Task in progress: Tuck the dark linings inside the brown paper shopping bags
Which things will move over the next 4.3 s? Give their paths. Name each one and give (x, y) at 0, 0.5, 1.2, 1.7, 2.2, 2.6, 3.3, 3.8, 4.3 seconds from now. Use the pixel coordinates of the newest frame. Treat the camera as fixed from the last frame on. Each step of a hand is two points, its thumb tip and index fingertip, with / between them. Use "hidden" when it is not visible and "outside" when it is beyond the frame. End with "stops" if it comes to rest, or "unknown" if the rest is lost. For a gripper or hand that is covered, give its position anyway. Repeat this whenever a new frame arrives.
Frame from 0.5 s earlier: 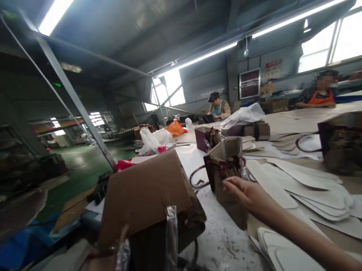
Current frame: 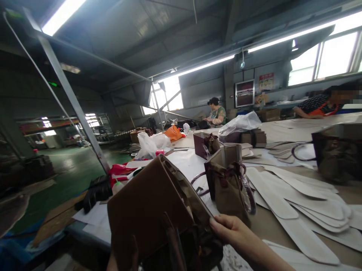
brown bag with dark lining: (161, 218) (189, 228) (185, 245) (191, 253) (189, 241) (194, 238) (195, 236) (194, 231) (195, 235)
right hand: (209, 221)/(214, 238) (210, 212)/(217, 223) (210, 215)/(208, 217) (212, 227)/(209, 226) (212, 216)/(208, 212) (212, 215)/(207, 212) (211, 212)/(208, 207) (207, 203)/(211, 213) (208, 205)/(206, 208)

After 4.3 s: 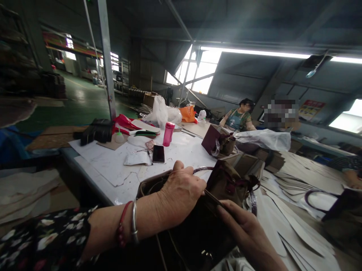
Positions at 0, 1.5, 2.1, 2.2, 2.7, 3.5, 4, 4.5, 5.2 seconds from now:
brown bag with dark lining: (189, 230) (180, 223) (180, 223) (180, 225) (182, 226) (182, 219) (177, 216) (170, 215) (167, 206)
left hand: (202, 190)/(197, 195) (189, 176)/(184, 176) (187, 181)/(182, 182) (186, 185)/(181, 185) (186, 178)/(183, 180) (188, 175)/(185, 178) (170, 182)/(169, 178) (165, 173)/(167, 178) (169, 167)/(166, 171)
right hand: (217, 209)/(209, 208) (203, 194)/(204, 202) (204, 193)/(206, 201) (204, 193)/(208, 201) (203, 195)/(204, 200) (200, 192)/(204, 199) (192, 182)/(192, 187) (189, 185)/(192, 191) (188, 183)/(192, 191)

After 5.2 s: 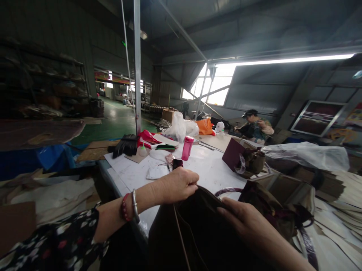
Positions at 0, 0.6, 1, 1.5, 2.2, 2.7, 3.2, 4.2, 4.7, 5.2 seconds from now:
brown bag with dark lining: (195, 235) (192, 227) (192, 225) (192, 223) (216, 230) (204, 233) (195, 219) (194, 214) (193, 218) (197, 219)
left hand: (195, 187)/(192, 192) (195, 186)/(193, 190) (194, 186)/(194, 190) (194, 186)/(194, 190) outside/(195, 246) (177, 213)/(176, 189) (176, 202)/(184, 198) (179, 195)/(184, 197) (177, 194)/(175, 205) (181, 196)/(176, 208)
right hand: (218, 209)/(222, 219) (216, 202)/(215, 209) (210, 198)/(213, 207) (204, 193)/(205, 200) (222, 192)/(223, 203) (224, 209)/(218, 187) (189, 196)/(188, 198) (191, 188)/(191, 189) (201, 193)/(202, 195) (201, 184)/(203, 186)

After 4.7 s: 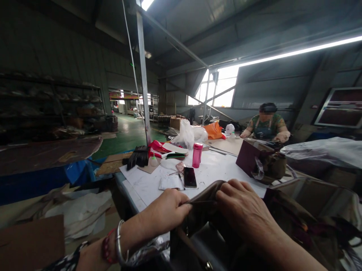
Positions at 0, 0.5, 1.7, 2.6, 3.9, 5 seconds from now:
brown bag with dark lining: (209, 233) (213, 235) (215, 233) (219, 233) (209, 247) outside
left hand: (189, 207)/(188, 219) (194, 209)/(190, 222) (198, 212)/(206, 210) (212, 210)/(215, 211) (212, 226)/(227, 233) (293, 263)/outside
right hand: (215, 205)/(217, 207) (214, 194)/(216, 197) (216, 191)/(214, 193) (218, 190)/(215, 191) (255, 243)/(254, 248) outside

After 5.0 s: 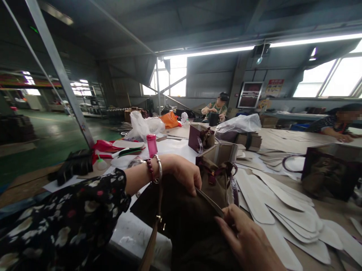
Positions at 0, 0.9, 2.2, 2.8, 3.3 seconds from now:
brown bag with dark lining: (184, 226) (183, 225) (181, 220) (188, 208) (188, 206)
left hand: (193, 195)/(195, 201) (192, 198)/(194, 205) (172, 188)/(177, 194) (183, 180)/(193, 180) (184, 178)/(190, 184)
right hand: (220, 217)/(226, 226) (218, 209)/(227, 216) (203, 186)/(200, 187) (208, 186)/(206, 191) (202, 182)/(202, 183)

